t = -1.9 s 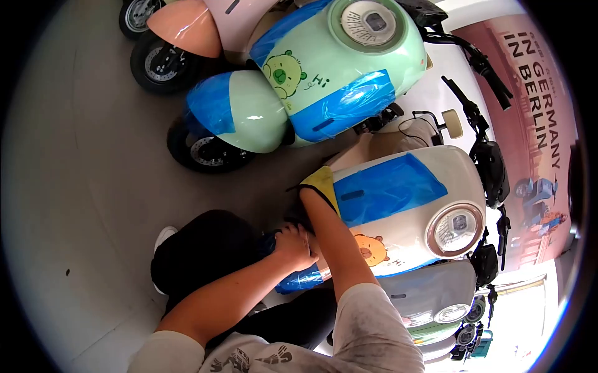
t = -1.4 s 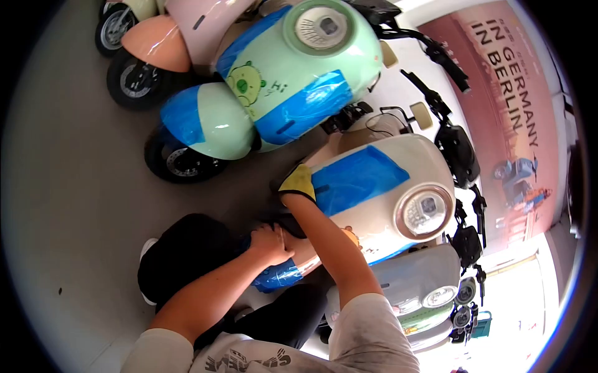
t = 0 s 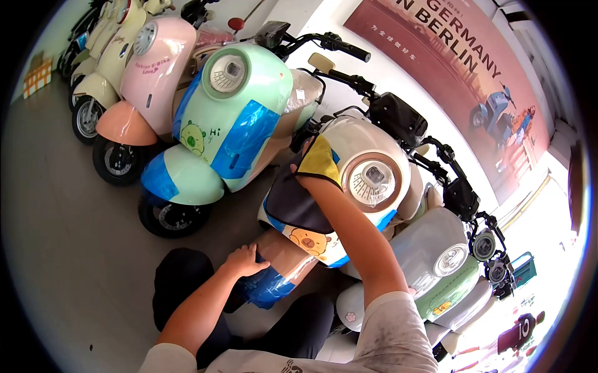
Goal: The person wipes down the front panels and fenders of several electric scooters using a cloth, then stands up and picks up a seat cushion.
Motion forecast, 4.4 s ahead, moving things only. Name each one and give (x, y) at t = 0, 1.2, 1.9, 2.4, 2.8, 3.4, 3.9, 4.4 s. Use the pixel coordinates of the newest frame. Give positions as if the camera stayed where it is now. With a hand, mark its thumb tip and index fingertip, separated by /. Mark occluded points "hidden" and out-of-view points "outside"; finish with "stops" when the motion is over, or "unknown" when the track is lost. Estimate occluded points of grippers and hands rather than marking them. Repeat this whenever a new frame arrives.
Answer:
yellow and dark gray cleaning cloth: (305, 185) (351, 162) (364, 171) (356, 183) (349, 189) (336, 206) (312, 236) (305, 251)
right hand: (292, 167)/(307, 140) (344, 133)/(355, 123) (368, 137)/(378, 129) (360, 161)/(384, 141) (354, 177)/(380, 155) (341, 200)/(364, 180) (312, 233)/(333, 213) (300, 250)/(322, 230)

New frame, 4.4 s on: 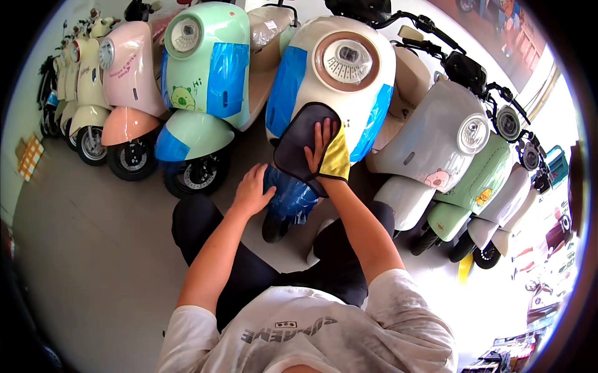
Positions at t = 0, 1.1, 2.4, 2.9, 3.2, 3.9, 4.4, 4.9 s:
yellow and dark gray cleaning cloth: (311, 147) (319, 167) (303, 180) (293, 182) (297, 183) (305, 185) (321, 180) (322, 192)
left hand: (273, 189)/(263, 165) (277, 160)/(262, 134) (308, 162)/(289, 139) (294, 150)/(278, 145) (304, 169)/(278, 148) (310, 179)/(310, 155) (318, 187)/(319, 169) (320, 184)/(322, 163)
right hand: (307, 149)/(319, 122) (313, 179)/(307, 145) (308, 181)/(324, 162) (291, 180)/(306, 158) (304, 185)/(323, 168) (339, 160)/(337, 161) (341, 159)/(331, 158) (334, 170)/(325, 166)

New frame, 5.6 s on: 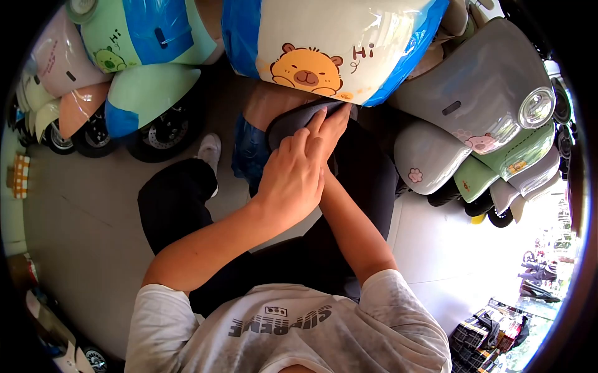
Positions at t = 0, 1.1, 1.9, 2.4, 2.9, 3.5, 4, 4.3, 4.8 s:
yellow and dark gray cleaning cloth: (294, 129) (279, 145) (257, 131) (247, 128) (242, 125) (241, 131) (262, 138) (284, 149) (278, 155)
left hand: (321, 173)/(320, 146) (283, 101)/(254, 87) (250, 82)/(256, 83) (252, 75)/(263, 79) (259, 76)/(268, 77) (261, 71)/(271, 76) (253, 84)/(251, 86) (276, 121)/(251, 102) (233, 168)/(221, 160)
right hand: (325, 107)/(349, 100) (312, 111)/(322, 109) (269, 151)/(269, 135) (263, 153)/(262, 140) (264, 151)/(262, 140) (279, 137)/(281, 130) (293, 115)/(301, 106) (300, 128)/(313, 113) (322, 136)/(338, 118)

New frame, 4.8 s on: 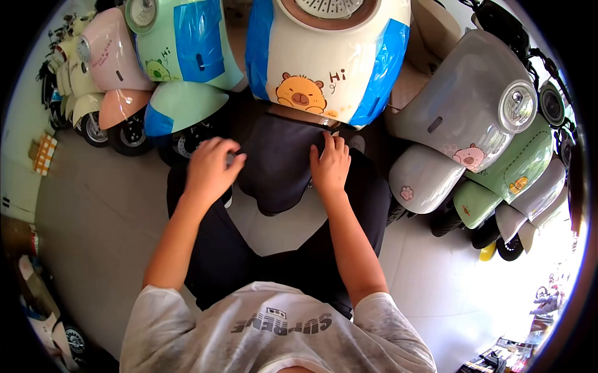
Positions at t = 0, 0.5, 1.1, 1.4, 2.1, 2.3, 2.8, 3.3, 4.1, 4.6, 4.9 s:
yellow and dark gray cleaning cloth: (278, 160) (276, 165) (278, 164) (285, 164) (285, 167) (285, 163) (278, 160) (272, 157) (222, 137) (193, 135) (187, 128)
left hand: (240, 156)/(232, 151) (190, 224)/(180, 230) (240, 213)/(230, 211) (281, 155)/(264, 130) (282, 154)/(263, 128) (282, 156)/(262, 130) (266, 149)/(259, 132) (253, 150)/(253, 139) (205, 123)/(204, 110) (213, 140)/(217, 128) (216, 142)/(220, 127)
right hand: (315, 147)/(328, 133) (307, 149)/(327, 132) (307, 150)/(327, 132) (314, 154)/(329, 135) (312, 149)/(331, 133) (306, 150)/(319, 142) (302, 144)/(320, 143) (299, 147)/(320, 134) (244, 141)/(249, 120) (208, 132)/(200, 128) (213, 119)/(200, 116)

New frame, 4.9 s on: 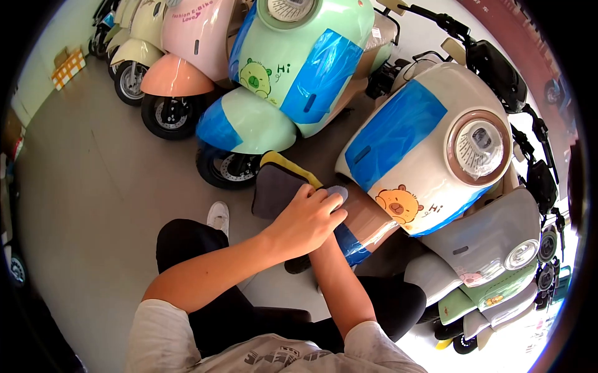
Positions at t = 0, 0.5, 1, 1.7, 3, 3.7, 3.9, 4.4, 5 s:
yellow and dark gray cleaning cloth: (288, 185) (299, 162) (303, 146) outside (341, 18) (362, 126) (375, 150) (385, 200) (348, 203)
left hand: (325, 224)/(337, 213) (315, 191)/(314, 160) (331, 202)/(341, 184) (316, 182)/(318, 168) (291, 222)/(283, 212) (290, 244)/(285, 234) (289, 248)/(284, 239) (273, 157)/(262, 152) (259, 179)/(250, 171)
right hand: (319, 188)/(304, 177) (325, 165)/(307, 154) (332, 120)/(305, 111) outside outside (378, 127)/(372, 118) (389, 160)/(389, 145) (370, 216)/(379, 204) (348, 218)/(360, 204)

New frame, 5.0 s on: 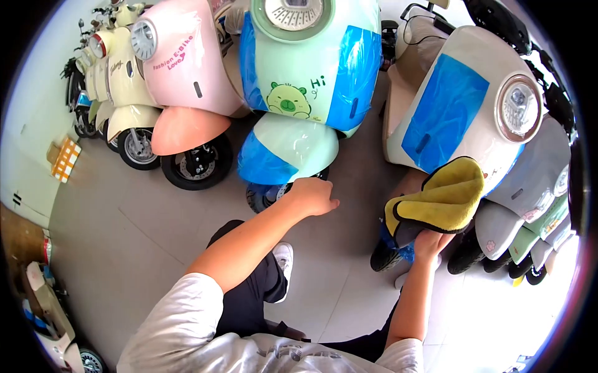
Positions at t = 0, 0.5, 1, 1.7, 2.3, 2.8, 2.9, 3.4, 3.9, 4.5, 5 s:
yellow and dark gray cleaning cloth: (435, 200) (431, 277) (415, 370) (408, 225) (365, 193) (364, 207) (355, 184) (352, 135) (354, 144) (321, 6) outside
small dark brown stool: (285, 332) (285, 332) hidden hidden hidden hidden hidden (271, 297) hidden hidden hidden
left hand: (335, 204)/(321, 198) (308, 252)/(301, 245) (254, 280)/(254, 272) (234, 229)/(237, 216) (281, 301)/(282, 295) (271, 327)/(270, 324) (267, 322)/(266, 320) (262, 300)/(261, 298) (274, 272)/(276, 258) (275, 149)/(257, 115) (279, 157)/(259, 123)
right hand: (440, 215)/(443, 196) (452, 286)/(469, 257) outside/(445, 357) (427, 239)/(448, 213) (390, 181)/(388, 155) (391, 219)/(391, 200) (377, 192)/(378, 175) (359, 140)/(355, 129) (367, 146)/(367, 126) outside outside

